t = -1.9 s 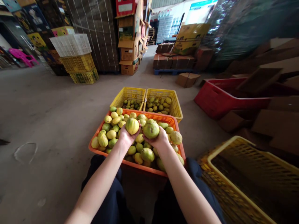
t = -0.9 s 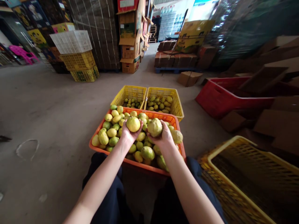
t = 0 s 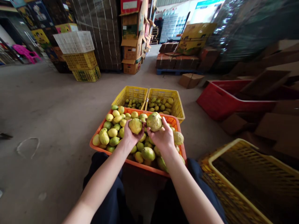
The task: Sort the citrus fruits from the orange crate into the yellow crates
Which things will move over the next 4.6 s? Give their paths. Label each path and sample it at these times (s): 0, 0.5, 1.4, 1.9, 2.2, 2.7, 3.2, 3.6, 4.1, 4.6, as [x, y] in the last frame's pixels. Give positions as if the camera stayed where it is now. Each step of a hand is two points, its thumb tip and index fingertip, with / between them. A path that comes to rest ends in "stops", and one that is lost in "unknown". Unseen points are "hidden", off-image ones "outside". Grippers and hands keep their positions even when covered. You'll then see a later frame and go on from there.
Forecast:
small yellow-green citrus: [135, 126] [135, 126] [133, 124] [138, 123] [135, 123] [136, 126] [133, 123] [135, 123] [133, 123] [134, 117]
large green blemished citrus: [154, 122] [155, 124] [151, 124] [151, 128] [149, 128] [154, 129] [154, 130] [155, 130] [155, 130] [156, 123]
left hand: [132, 120]/[139, 118] [131, 120]/[139, 119] [129, 118]/[136, 117] [132, 112]/[136, 113] [134, 113]/[135, 114] [131, 119]/[135, 115] [130, 120]/[137, 116] [131, 114]/[135, 115] [129, 120]/[136, 117] [138, 115]/[132, 109]
right hand: [160, 117]/[155, 115] [160, 118]/[155, 115] [149, 128]/[153, 115] [152, 117]/[153, 118] [150, 120]/[151, 120] [157, 123]/[155, 122] [155, 121]/[152, 122] [158, 120]/[157, 120] [157, 125]/[152, 122] [153, 122]/[160, 117]

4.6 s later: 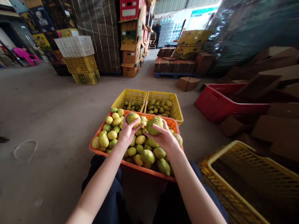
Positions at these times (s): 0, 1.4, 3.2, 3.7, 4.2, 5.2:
small yellow-green citrus: [133, 119] [137, 130] hidden hidden hidden hidden
large green blemished citrus: [155, 126] [157, 131] [158, 119] hidden hidden hidden
large pale green oval citrus: [148, 157] [148, 157] [148, 157] [148, 157] [148, 157] [145, 137]
left hand: [138, 118]/[132, 111] [132, 122]/[134, 119] [125, 148]/[125, 146] [124, 146]/[124, 144] [127, 149]/[124, 147] [126, 147]/[126, 144]
right hand: [152, 125]/[159, 120] [162, 124]/[158, 121] [158, 126]/[155, 126] [163, 134]/[162, 134] [169, 151]/[171, 146] [144, 141]/[148, 132]

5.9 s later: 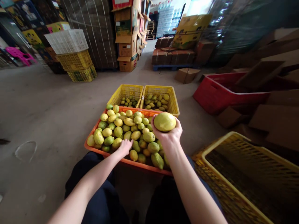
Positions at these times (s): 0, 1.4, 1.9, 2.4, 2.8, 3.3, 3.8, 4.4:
large pale green oval citrus: [164, 121] [139, 128] [152, 118] [148, 118] [151, 118] [149, 120] stops
small yellow-green lemon: hidden [125, 119] [137, 118] [133, 119] [129, 118] stops
left hand: [129, 152]/[133, 143] [116, 116]/[123, 107] [136, 111]/[137, 116] [134, 111]/[135, 115] [125, 111]/[134, 113] [126, 115]/[129, 111] [124, 116]/[127, 110] [123, 115]/[128, 114]
right hand: [173, 116]/[169, 114] [144, 129]/[145, 121] [158, 107]/[155, 110] [151, 107]/[148, 111] [155, 113]/[151, 112] [152, 115]/[148, 112] unknown

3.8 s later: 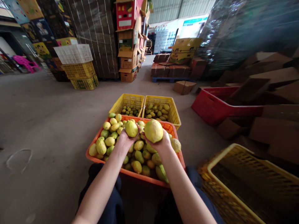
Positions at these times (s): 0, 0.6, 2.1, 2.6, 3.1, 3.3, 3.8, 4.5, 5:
large pale green oval citrus: [154, 131] [154, 131] [157, 122] [155, 123] stops
small yellow-green lemon: [131, 129] [132, 129] [136, 119] [136, 123] [132, 123] [131, 121] [131, 119] [133, 118] [136, 120]
left hand: [129, 125]/[132, 120] [128, 124]/[133, 123] [142, 123]/[133, 113] [132, 118]/[137, 116] [128, 119]/[135, 117] [126, 119]/[134, 117] [125, 115]/[134, 118] [138, 120]/[132, 112] [140, 122]/[137, 113]

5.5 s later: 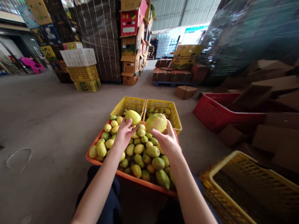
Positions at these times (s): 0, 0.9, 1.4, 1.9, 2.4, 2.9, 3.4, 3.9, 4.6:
large pale green oval citrus: [156, 123] [155, 125] [154, 127] [155, 131] [157, 137] [156, 137] [154, 139] [158, 139] [158, 151]
small yellow-green lemon: [133, 118] [136, 123] [136, 127] [137, 132] [134, 130] [136, 132] [138, 133] [136, 138] [134, 145]
left hand: [133, 117]/[130, 117] [130, 119]/[137, 120] [133, 121]/[139, 123] [134, 127]/[138, 127] [129, 125]/[137, 127] [134, 125]/[138, 127] [135, 128]/[141, 126] unknown
right hand: [151, 128]/[159, 118] [161, 122]/[156, 122] [163, 121]/[151, 125] [161, 127]/[153, 127] [160, 133]/[154, 131] [159, 130]/[154, 131] [156, 135]/[154, 132] [161, 128]/[159, 129] [157, 135]/[158, 139]

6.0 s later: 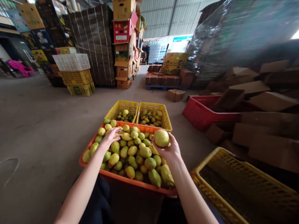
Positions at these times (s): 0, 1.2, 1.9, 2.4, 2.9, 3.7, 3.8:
round yellow-green citrus: hidden [132, 134] [129, 129] [158, 145] [160, 143] [160, 143] [156, 144]
yellow oval lemon: [126, 136] [126, 136] [126, 136] [126, 136] [125, 135] [122, 131] [119, 133]
left hand: [118, 127]/[119, 127] [116, 143]/[118, 145] [116, 138]/[119, 139] [124, 145]/[125, 148] [129, 143]/[132, 136] [118, 123]/[128, 126] [114, 124]/[125, 127]

